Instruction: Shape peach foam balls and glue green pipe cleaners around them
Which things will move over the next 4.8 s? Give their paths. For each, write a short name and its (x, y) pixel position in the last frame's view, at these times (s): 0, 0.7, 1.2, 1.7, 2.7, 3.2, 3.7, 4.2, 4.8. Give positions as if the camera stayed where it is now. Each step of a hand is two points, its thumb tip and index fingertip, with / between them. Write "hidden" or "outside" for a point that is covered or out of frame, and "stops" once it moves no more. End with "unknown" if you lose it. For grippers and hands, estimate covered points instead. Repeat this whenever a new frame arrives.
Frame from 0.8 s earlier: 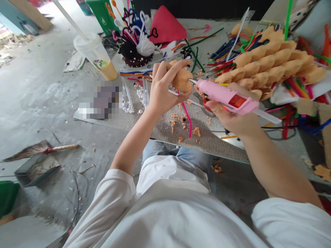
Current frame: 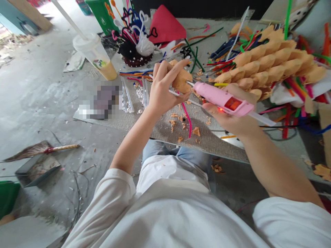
pink hot glue gun: (222, 99) (229, 92) (233, 92) (230, 97) (222, 98) (220, 99) (222, 98) (222, 97) (226, 95)
left hand: (192, 93)/(188, 59) (192, 92)/(183, 66) (194, 93)/(183, 63) (191, 89)/(183, 61) (192, 92)/(184, 65) (193, 94)/(183, 65) (193, 93)/(181, 65) (194, 93)/(181, 66) (194, 93)/(183, 67)
right hand: (200, 108)/(222, 105) (206, 102)/(220, 101) (211, 99)/(224, 102) (206, 103)/(221, 105) (202, 104)/(218, 105) (201, 105)/(219, 107) (200, 105)/(216, 106) (199, 105)/(218, 106) (203, 103)/(219, 105)

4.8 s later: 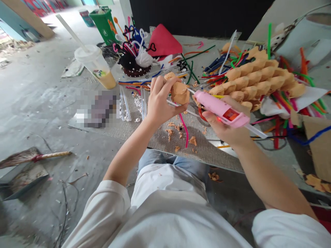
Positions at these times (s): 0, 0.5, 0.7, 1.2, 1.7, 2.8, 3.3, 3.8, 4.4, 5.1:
pink hot glue gun: (220, 109) (220, 108) (215, 100) (230, 104) (228, 101) (221, 112) (215, 119) (216, 121) (213, 114) (208, 128)
peach foam ball: (180, 93) (179, 92) (177, 92) (178, 96) (179, 97) (180, 98) (181, 102) (182, 105) (181, 96) (174, 84)
left hand: (190, 105)/(180, 81) (190, 102)/(179, 79) (188, 101)/(180, 78) (190, 105)/(185, 76) (189, 105)/(186, 78) (190, 107)/(186, 80) (194, 114)/(189, 88) (194, 119)/(192, 94) (188, 117)/(188, 81) (179, 105)/(174, 66)
right hand: (199, 116)/(214, 117) (200, 114)/(217, 117) (200, 108)/(219, 106) (209, 107)/(220, 109) (210, 108)/(218, 109) (203, 117)/(214, 116) (196, 124)/(214, 121) (211, 117)/(221, 124) (210, 111)/(216, 117) (211, 135)/(213, 126)

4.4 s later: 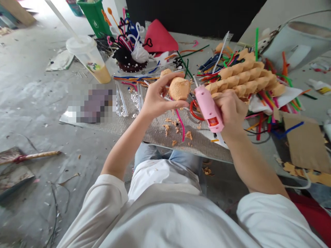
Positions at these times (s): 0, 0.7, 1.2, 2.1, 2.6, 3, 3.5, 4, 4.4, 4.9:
pink hot glue gun: (208, 108) (202, 122) (200, 130) stops
peach foam ball: (179, 90) (173, 78) (186, 94) (179, 89) stops
peach foam ball: (166, 74) (166, 74) (166, 74) (166, 74) (166, 68) (179, 67) (186, 71) (186, 76) (186, 79) (184, 82)
scissors with red and yellow handles: (195, 105) (195, 105) (195, 105) (195, 105) (195, 105) (203, 98) (252, 47) (223, 81) (217, 85) (214, 92)
left hand: (185, 111)/(185, 77) (176, 99)/(172, 62) (183, 114)/(183, 78) (130, 86)/(123, 75) (166, 77)/(167, 64) (177, 73)/(174, 58) (185, 96)/(182, 62) (184, 100)/(181, 70) (186, 103)/(181, 74) (184, 104)/(179, 77)
right hand: (205, 106)/(210, 112) (205, 129)/(207, 121) (183, 107)/(187, 75) (180, 97)/(176, 80) (206, 87)/(207, 76) (190, 107)/(206, 102) (223, 81)/(236, 70) (208, 106)/(219, 91) (200, 110)/(215, 91) (196, 111)/(212, 102)

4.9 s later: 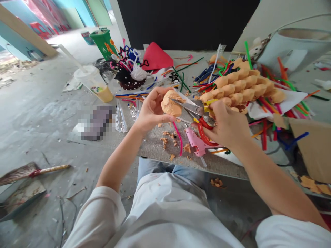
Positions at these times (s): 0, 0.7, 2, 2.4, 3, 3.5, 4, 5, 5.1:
peach foam ball: (172, 103) (170, 101) (180, 127) (180, 116) (176, 104) (173, 107) stops
scissors with red and yellow handles: (201, 111) (204, 110) (221, 94) (233, 88) (203, 110) (198, 112) (198, 111) (196, 114) (196, 114)
left hand: (174, 122)/(171, 95) (174, 117)/(168, 93) (114, 146)/(117, 123) (179, 127)/(191, 116) (183, 117)/(179, 89) (178, 116)/(179, 97) (179, 116)/(178, 96) (178, 118)/(179, 94) (178, 119)/(179, 95)
right hand: (191, 125)/(207, 114) (196, 119)/(212, 108) (207, 110)/(227, 101) (220, 99)/(227, 93) (197, 120)/(208, 110) (197, 120)/(208, 117) (200, 121)/(208, 118) (191, 123)/(203, 118) (191, 123)/(204, 119)

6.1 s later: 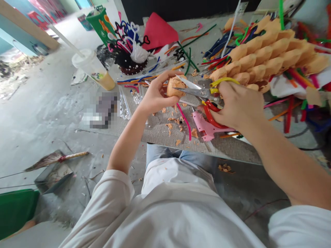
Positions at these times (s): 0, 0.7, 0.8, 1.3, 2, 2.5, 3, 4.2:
left hand: (180, 99)/(182, 77) (180, 101)/(185, 82) (180, 100)/(185, 83) (184, 97)/(179, 75) (185, 100)/(176, 80) (185, 95)/(173, 79) (184, 95)/(174, 77) (184, 96)/(179, 71)
right hand: (201, 104)/(216, 95) (203, 104)/(213, 100) (205, 105)/(214, 100) (198, 103)/(215, 95) (200, 103)/(214, 99) (204, 102)/(218, 97) (200, 103)/(214, 101) (201, 102)/(214, 101)

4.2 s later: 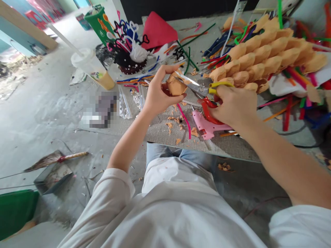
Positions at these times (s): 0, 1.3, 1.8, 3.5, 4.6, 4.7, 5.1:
pink hot glue gun: (206, 125) (206, 125) (206, 125) (202, 123) (225, 102) stops
peach foam ball: (176, 85) (177, 87) (178, 88) (172, 79) (177, 82) stops
scissors with red and yellow handles: (203, 91) (203, 92) (200, 92) (215, 79) stops
left hand: (184, 95)/(178, 70) (177, 99)/(183, 72) (180, 101)/(183, 75) (172, 76)/(171, 62) (172, 71)/(182, 66) (171, 71)/(182, 66) (176, 76)/(183, 65)
right hand: (200, 101)/(213, 100) (200, 102)/(214, 100) (195, 102)/(209, 100) (209, 129)/(203, 121) (206, 107)/(220, 110) (208, 105)/(222, 108) (202, 110)/(218, 109)

